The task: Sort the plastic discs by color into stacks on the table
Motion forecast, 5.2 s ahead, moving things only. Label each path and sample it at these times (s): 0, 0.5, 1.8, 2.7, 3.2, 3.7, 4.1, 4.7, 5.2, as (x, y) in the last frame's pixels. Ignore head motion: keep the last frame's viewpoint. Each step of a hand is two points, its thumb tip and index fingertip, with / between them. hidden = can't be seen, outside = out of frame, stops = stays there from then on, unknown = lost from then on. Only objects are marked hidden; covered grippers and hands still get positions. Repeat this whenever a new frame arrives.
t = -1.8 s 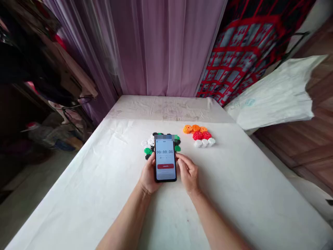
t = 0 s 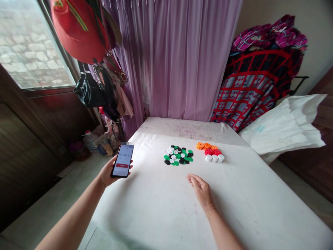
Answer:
smartphone: (123, 160) (112, 160) (111, 176) stops
pile of colored plastic discs: (177, 155) (177, 155) (177, 155) (184, 156) (185, 162) (179, 161) (181, 167) (178, 167) (181, 167)
left hand: (120, 155)/(128, 156) (116, 155)/(116, 158) (135, 170)/(130, 160) (175, 145)/(174, 139) (184, 173)/(185, 156) (181, 146)/(177, 138) (183, 163)/(185, 155) (169, 195)/(170, 166) (182, 172)/(176, 154)
right hand: (190, 176)/(187, 176) (190, 178)/(185, 177) (219, 148)/(218, 144) (174, 157)/(173, 147) (198, 150)/(198, 145) (177, 169)/(177, 156) (193, 179)/(190, 163) (182, 175)/(182, 159) (188, 157)/(189, 151)

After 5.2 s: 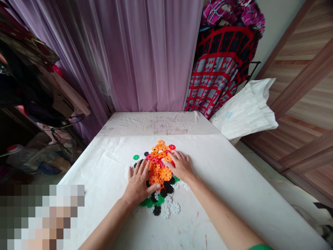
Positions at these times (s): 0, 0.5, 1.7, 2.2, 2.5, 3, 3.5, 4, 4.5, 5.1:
pile of colored plastic discs: (159, 177) (155, 176) (156, 164) stops
orange plastic disc: hidden hidden hidden hidden (172, 172) (176, 170) (177, 170) (156, 193) stops
orange plastic disc: hidden hidden hidden hidden hidden hidden hidden (178, 177) (178, 176) (170, 180)
left hand: (160, 185)/(151, 162) (152, 189)/(147, 169) (162, 187)/(156, 165) (167, 188)/(155, 166) (151, 184)/(142, 167) (132, 176)/(132, 167) (133, 173)/(134, 166) (126, 170)/(127, 165) (127, 171)/(129, 166) (127, 171)/(130, 166)
right hand: (166, 162)/(166, 153) (162, 200)/(156, 181) (165, 175)/(164, 163) (166, 180)/(172, 161) (181, 173)/(178, 166) (174, 172)/(173, 164) (176, 170)/(177, 162) (155, 195)/(154, 183) (182, 178)/(181, 172) (170, 184)/(170, 177)

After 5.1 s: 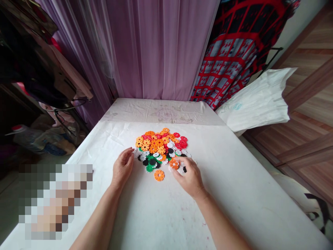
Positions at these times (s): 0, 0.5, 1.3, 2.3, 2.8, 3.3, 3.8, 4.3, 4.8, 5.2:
orange plastic disc: (174, 164) (159, 175) (159, 175) (159, 175) (159, 175) (159, 175) hidden hidden hidden hidden
orange plastic disc: hidden (176, 160) (176, 160) (177, 160) (178, 160) (180, 160) (158, 174) (159, 175) (159, 175) (183, 154)
left hand: (133, 154)/(134, 150) (133, 155)/(135, 150) (133, 155)/(135, 150) (133, 155)/(135, 151) (133, 155)/(135, 150) (128, 156)/(126, 150) (132, 155)/(128, 148) unknown
right hand: (174, 167)/(174, 161) (159, 177)/(159, 171) (160, 177)/(158, 170) (180, 161)/(180, 158) (178, 161)/(179, 158) (180, 161)/(181, 158) (161, 176)/(160, 171) (157, 177)/(159, 171) (158, 176)/(160, 170) (180, 156)/(184, 152)

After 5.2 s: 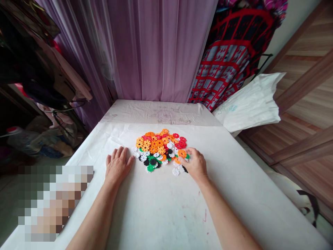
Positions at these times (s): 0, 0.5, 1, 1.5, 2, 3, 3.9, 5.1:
orange plastic disc: (183, 153) (189, 137) (187, 136) (187, 136) (187, 136) hidden hidden hidden
right hand: (180, 156)/(184, 152) (187, 140)/(190, 136) (186, 139)/(188, 135) (181, 143)/(179, 141) (177, 153)/(175, 154) (180, 137)/(180, 134) (187, 138)/(188, 135) (179, 146)/(178, 146)

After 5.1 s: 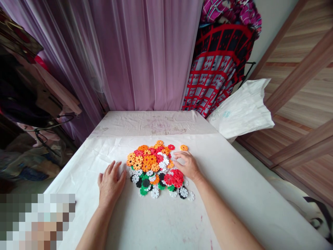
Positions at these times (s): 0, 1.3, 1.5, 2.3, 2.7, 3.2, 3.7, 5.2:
orange plastic disc: (170, 165) (185, 147) stops
right hand: (175, 160)/(175, 160) (184, 148)/(187, 146) (183, 148)/(186, 147) (183, 149)/(186, 146) (183, 149)/(183, 146) (152, 165)/(149, 160) (153, 162)/(152, 157) (158, 161)/(155, 160)

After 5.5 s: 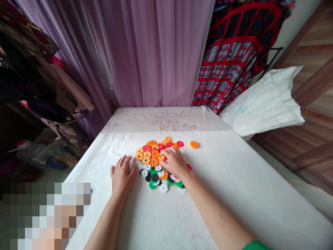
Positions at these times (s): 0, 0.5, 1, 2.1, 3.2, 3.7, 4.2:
orange plastic disc: (163, 157) (173, 150) (194, 143) stops
right hand: (161, 160)/(159, 155) (173, 152)/(174, 145) (194, 146)/(198, 139) (201, 149)/(198, 148) (191, 144)/(192, 138) (192, 144)/(193, 138) (155, 157)/(151, 152)

